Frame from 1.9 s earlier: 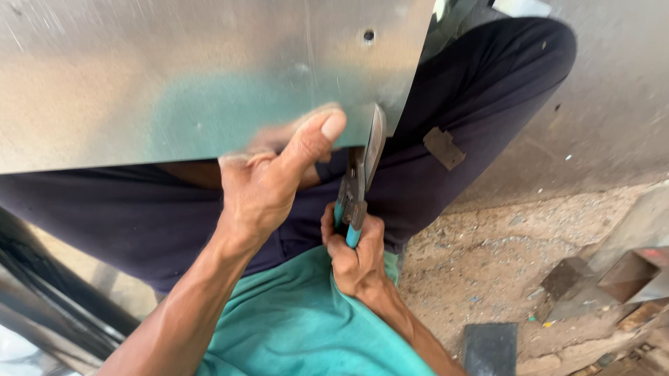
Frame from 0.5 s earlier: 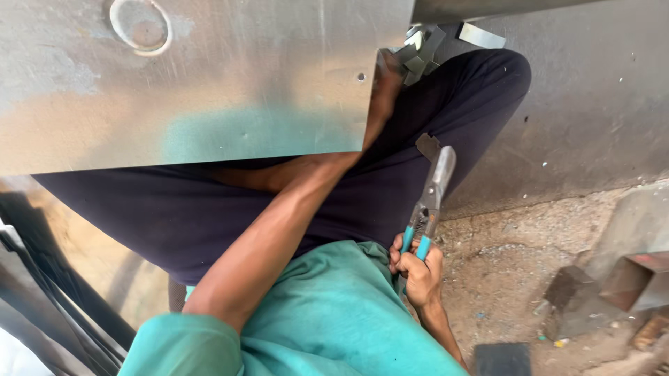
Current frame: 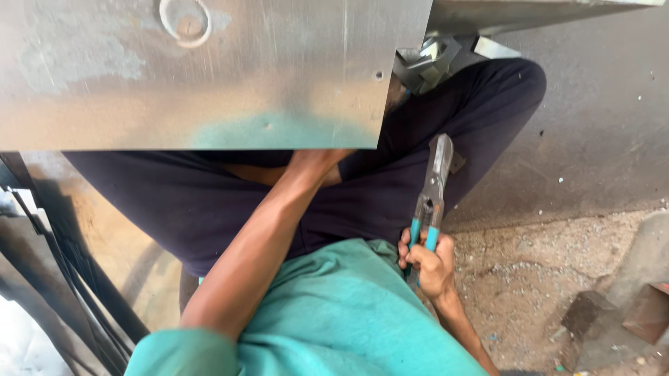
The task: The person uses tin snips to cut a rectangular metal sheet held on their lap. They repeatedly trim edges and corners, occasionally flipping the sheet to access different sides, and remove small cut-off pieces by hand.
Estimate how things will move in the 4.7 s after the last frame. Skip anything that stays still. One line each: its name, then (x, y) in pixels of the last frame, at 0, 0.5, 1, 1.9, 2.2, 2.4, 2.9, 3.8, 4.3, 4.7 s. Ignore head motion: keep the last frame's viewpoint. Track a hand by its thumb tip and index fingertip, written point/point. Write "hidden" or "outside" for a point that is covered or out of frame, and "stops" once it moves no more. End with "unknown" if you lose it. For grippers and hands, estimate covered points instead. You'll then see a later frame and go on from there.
tin snips with teal handles: (432, 198) (399, 154) (421, 131) (362, 184) (336, 176) (334, 178) (315, 165) (359, 170) (362, 165) (414, 197)
large galvanized metal sheet: (204, 65) (249, 30) (286, 24) (221, 134) (223, 134) (220, 138) (211, 132) (206, 100) (200, 110) (153, 105)
narrow metal offcut strip: hidden hidden hidden hidden hidden hidden (235, 195) (328, 137) (330, 140) hidden
left hand: (364, 141)/(359, 131) (394, 82)/(385, 83) (426, 87)/(417, 79) (250, 198)/(232, 176) (248, 197)/(230, 169) (243, 197)/(224, 169) (238, 207)/(232, 177) (312, 119)/(318, 109) (328, 130)/(320, 113) outside/(63, 111)
right hand: (413, 253)/(404, 244) (376, 215)/(359, 178) (385, 198)/(377, 186) (405, 229)/(374, 205) (383, 220)/(353, 193) (377, 214)/(355, 197) (363, 195)/(363, 189) (354, 240)/(341, 217) (356, 232)/(347, 225) (406, 246)/(394, 245)

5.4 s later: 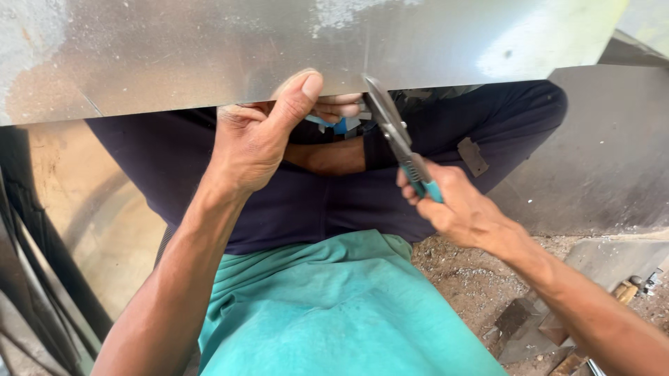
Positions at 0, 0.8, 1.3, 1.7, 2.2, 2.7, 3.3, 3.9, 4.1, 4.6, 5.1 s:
tin snips with teal handles: (400, 144) (400, 136) (404, 225) (402, 215) (400, 203) (406, 168) (376, 123) (403, 98) (374, 122) (426, 89) (419, 260)
large galvanized metal sheet: (282, 47) (251, 43) (216, 8) outside (213, 5) (241, 20) (230, 32) (226, 19) (199, 15) (193, 6) outside
left hand: (313, 87)/(332, 83) (385, 96)/(386, 79) (324, 134)/(315, 90) unknown
right hand: (425, 207)/(410, 191) (359, 207)/(358, 195) (415, 254)/(431, 223) (352, 57)/(347, 75) (413, 254)/(436, 213) (424, 224)/(407, 204) (414, 184)/(393, 159) (405, 171)/(390, 155) (350, 208)/(339, 189) (439, 149)/(448, 142) (421, 220)/(427, 208)

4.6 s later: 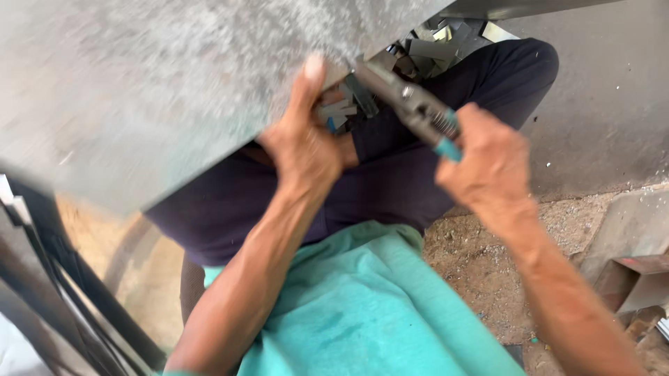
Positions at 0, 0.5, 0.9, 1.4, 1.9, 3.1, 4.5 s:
tin snips with teal handles: (416, 108) (425, 276) (425, 276) (425, 276) (425, 276) (425, 276) (466, 220)
large galvanized metal sheet: (178, 73) outside outside (226, 44) outside (226, 50) (413, 64)
small brown notched metal template: hidden hidden hidden hidden hidden (463, 54) (420, 203)
left hand: (324, 56)/(324, 58) (420, 63)/(395, 32) (122, 173)/(66, 152) (15, 285)/(9, 271) (298, 158)/(294, 148) (331, 139)/(340, 161) (483, 146)/(479, 143)
right hand: (439, 153)/(448, 146) (432, 214)/(437, 200) (454, 106)/(441, 110) (352, 221)/(352, 236) (400, 95)/(412, 81) (483, 101)/(474, 68) (450, 278)/(431, 243)

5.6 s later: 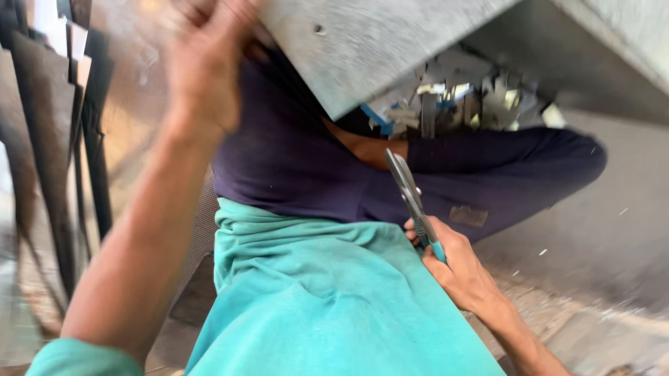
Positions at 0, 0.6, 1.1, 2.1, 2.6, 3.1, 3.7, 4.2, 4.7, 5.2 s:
tin snips with teal handles: (413, 204) (384, 166) (373, 146) (389, 203) (405, 170) (337, 117) (349, 95) (467, 171) (456, 165) (456, 151)
large galvanized metal sheet: (376, 37) (373, 40) (355, 11) outside outside outside outside outside outside (446, 10)
small rectangular metal offcut: hidden hidden (314, 115) (214, 65) hidden hidden hidden hidden hidden hidden
left hand: outside (307, 122)/(309, 125) (307, 124)/(305, 132) (199, 80)/(203, 62) (220, 82)/(233, 115) (136, 108)/(145, 86) (120, 11)/(133, 47) (515, 79)/(509, 80) (527, 85)/(525, 85) (498, 95)/(496, 93)
right hand: (435, 257)/(418, 236) (400, 218)/(380, 200) (378, 193)/(376, 190) (385, 237)/(379, 235) (421, 214)/(402, 193) (370, 181)/(342, 156) (398, 142)/(390, 141) (448, 211)/(432, 173) (451, 200)/(443, 172) (436, 180)/(430, 169)

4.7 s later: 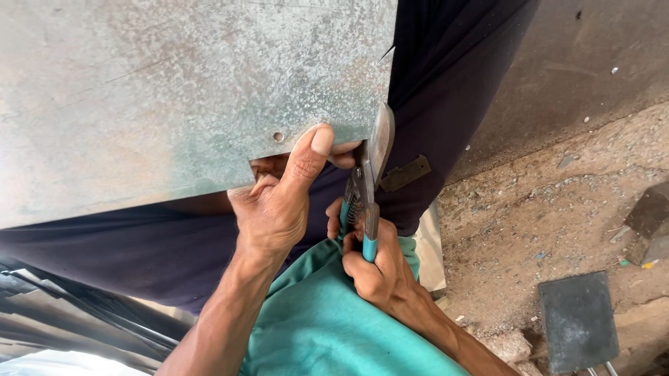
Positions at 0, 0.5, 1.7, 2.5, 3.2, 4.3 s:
tin snips with teal handles: (366, 183) (360, 169) (360, 190) (382, 239) stops
large galvanized metal sheet: (188, 89) (172, 127) outside hidden hidden hidden
left hand: (325, 140)/(333, 126) (304, 166)/(308, 156) (126, 220)/(131, 220) unknown
right hand: (356, 259)/(337, 226) (326, 253)/(314, 244) (366, 277)/(372, 271) (659, 197)/(588, 186) outside unknown

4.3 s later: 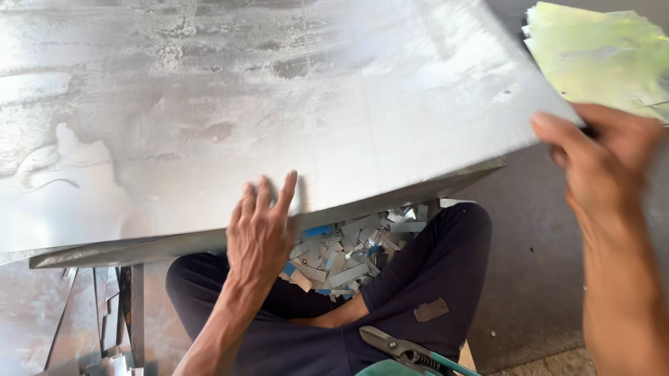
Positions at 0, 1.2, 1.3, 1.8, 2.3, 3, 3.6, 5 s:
tin snips with teal handles: (406, 350) (406, 350) (406, 350) (406, 350) (406, 350) (406, 350) (462, 317) (404, 261)
large galvanized metal sheet: (261, 110) (300, 185) (309, 188) (347, 188) (352, 188) (334, 202) (283, 269) (285, 248)
small brown notched metal template: (431, 310) (411, 277) (417, 270) (437, 244) (457, 218) (420, 249) stops
left hand: (290, 211)/(288, 166) (375, 229)/(409, 190) (375, 216)/(412, 190) (389, 211)/(422, 181) (389, 207)/(422, 181) (407, 251)/(415, 224) (283, 296)/(281, 290) (289, 279)/(294, 274)
right hand: (543, 122)/(546, 115) (415, 283)/(409, 271) (429, 262)/(427, 254) (447, 216)/(450, 210) (460, 223)/(458, 214) (434, 248)/(439, 236) (453, 338)/(448, 337) (420, 293)/(415, 287)

